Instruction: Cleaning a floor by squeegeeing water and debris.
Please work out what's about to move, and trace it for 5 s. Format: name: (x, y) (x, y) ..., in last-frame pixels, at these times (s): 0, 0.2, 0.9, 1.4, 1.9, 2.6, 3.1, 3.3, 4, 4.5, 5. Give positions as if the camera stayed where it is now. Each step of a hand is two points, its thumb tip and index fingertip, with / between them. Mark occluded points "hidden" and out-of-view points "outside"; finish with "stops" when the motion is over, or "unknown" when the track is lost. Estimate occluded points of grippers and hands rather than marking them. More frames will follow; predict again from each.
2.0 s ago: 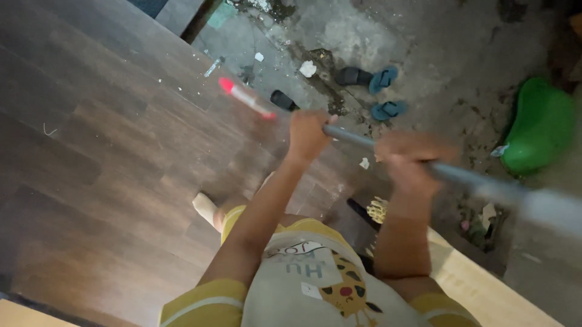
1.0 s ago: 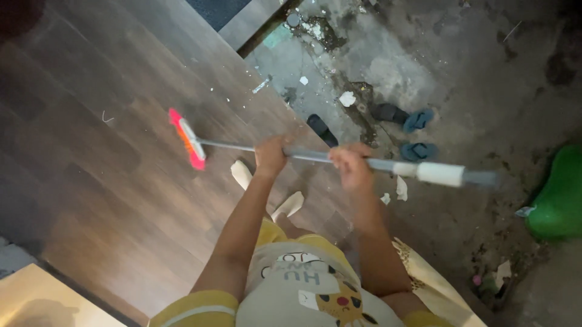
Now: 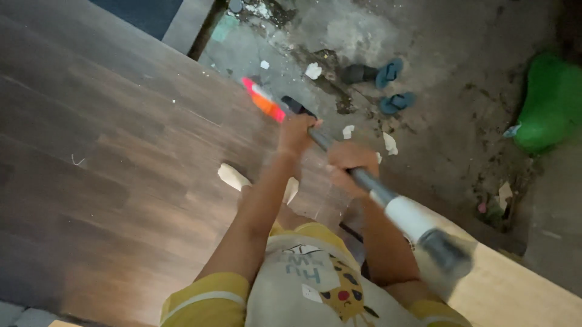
pink broom with grey handle: (316, 135) (352, 143) (412, 179) (383, 169) (322, 158) (257, 129) (125, 182) (131, 172) (187, 76) (190, 88) (201, 22)
left hand: (323, 129)/(320, 126) (352, 136)/(341, 134) (405, 165)/(392, 165) (377, 156)/(374, 154) (313, 152)/(308, 147) (258, 118)/(258, 112) (128, 181)/(122, 174) (139, 175)/(131, 167) (211, 75)/(206, 69) (198, 92)/(192, 84) (213, 42)/(209, 36)
right hand: (337, 168)/(342, 166) (394, 181)/(395, 179) (464, 224)/(468, 226) (410, 207)/(416, 210) (392, 162)/(389, 163) (279, 160)/(284, 158) (151, 174)/(152, 176) (141, 180)/(144, 179) (177, 108)/(183, 108) (206, 79)/(209, 83) outside/(240, 2)

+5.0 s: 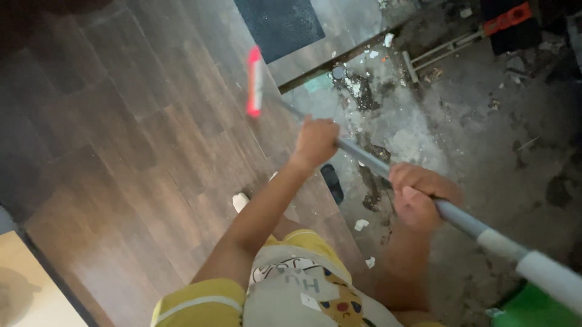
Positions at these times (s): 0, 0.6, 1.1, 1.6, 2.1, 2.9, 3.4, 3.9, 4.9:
pink broom with grey handle: (346, 146) (330, 162) (210, 170) (130, 192) (178, 166) (313, 133) (287, 120) (258, 83) (224, 71)
left hand: (332, 143)/(333, 137) (338, 155)/(332, 154) (226, 166)/(220, 163) (151, 186)/(146, 178) (198, 159)/(198, 155) (328, 133)/(325, 131) (294, 123)/(287, 126) (277, 88)/(270, 92) (255, 92)/(257, 90)
right hand: (401, 188)/(404, 193) (326, 193)/(333, 193) (272, 178)/(265, 182) (128, 209)/(125, 210) (191, 192)/(198, 197) (301, 154)/(308, 152) (342, 127)/(342, 130) (256, 94)/(266, 96) (167, 60)/(172, 60)

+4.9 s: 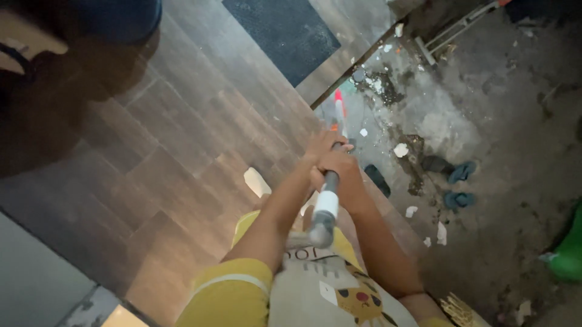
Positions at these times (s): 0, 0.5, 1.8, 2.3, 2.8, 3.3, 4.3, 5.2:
pink broom with grey handle: (336, 149) (313, 119) (368, 65) (362, 56) outside outside (331, 47) (461, 108)
left hand: (348, 149)/(346, 145) (310, 116)/(306, 111) (356, 71)/(349, 73) (356, 74)/(349, 76) (333, 3)/(326, 8) outside (316, 72)/(316, 72) (429, 129)/(429, 123)
right hand: (320, 171)/(328, 172) (375, 137)/(378, 135) (417, 56)/(414, 63) (398, 24)/(395, 33) outside outside (372, 32)/(364, 43) (498, 99)/(499, 113)

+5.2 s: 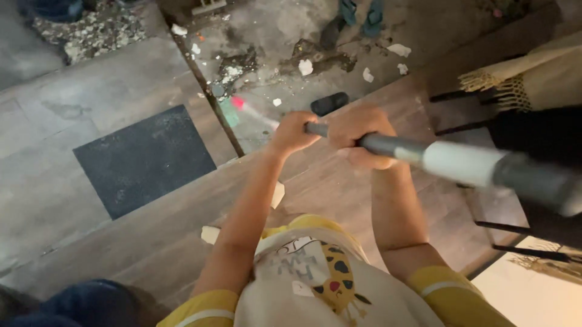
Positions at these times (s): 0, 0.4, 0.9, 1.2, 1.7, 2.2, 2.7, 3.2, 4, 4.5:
pink broom with grey handle: (315, 128) (310, 142) (354, 145) (350, 136) (395, 134) (394, 170) (418, 170) (427, 147) (451, 144) (536, 145)
left hand: (317, 131)/(310, 127) (321, 142)/(313, 142) (348, 149)/(339, 149) (350, 133)/(337, 138) (385, 144)/(369, 135) (380, 188)/(368, 183) (404, 185)/(390, 178) (405, 155)/(398, 155) (423, 151)/(420, 151) (511, 163)/(494, 157)
right hand: (334, 159)/(345, 153) (322, 166)/(329, 160) (378, 147)/(380, 147) (366, 144)/(376, 146) (451, 156)/(446, 163) (436, 173)/(439, 194) (481, 189)/(468, 205) (488, 172)/(484, 181) (520, 167)/(509, 177) outside/(580, 155)

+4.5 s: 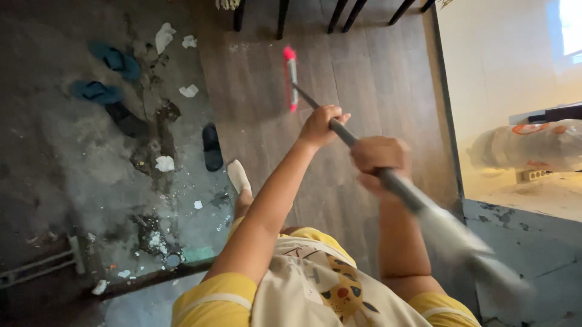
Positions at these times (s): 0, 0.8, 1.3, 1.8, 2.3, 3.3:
pink broom with grey handle: (338, 128) (288, 153) (287, 193) (245, 269) outside outside
left hand: (347, 117)/(332, 124) (286, 144)/(276, 152) (294, 190)/(276, 189) (250, 252)/(243, 248) outside outside
right hand: (361, 175)/(372, 172) (335, 162)/(341, 168) (341, 193)/(348, 198) (270, 273)/(278, 270) outside outside

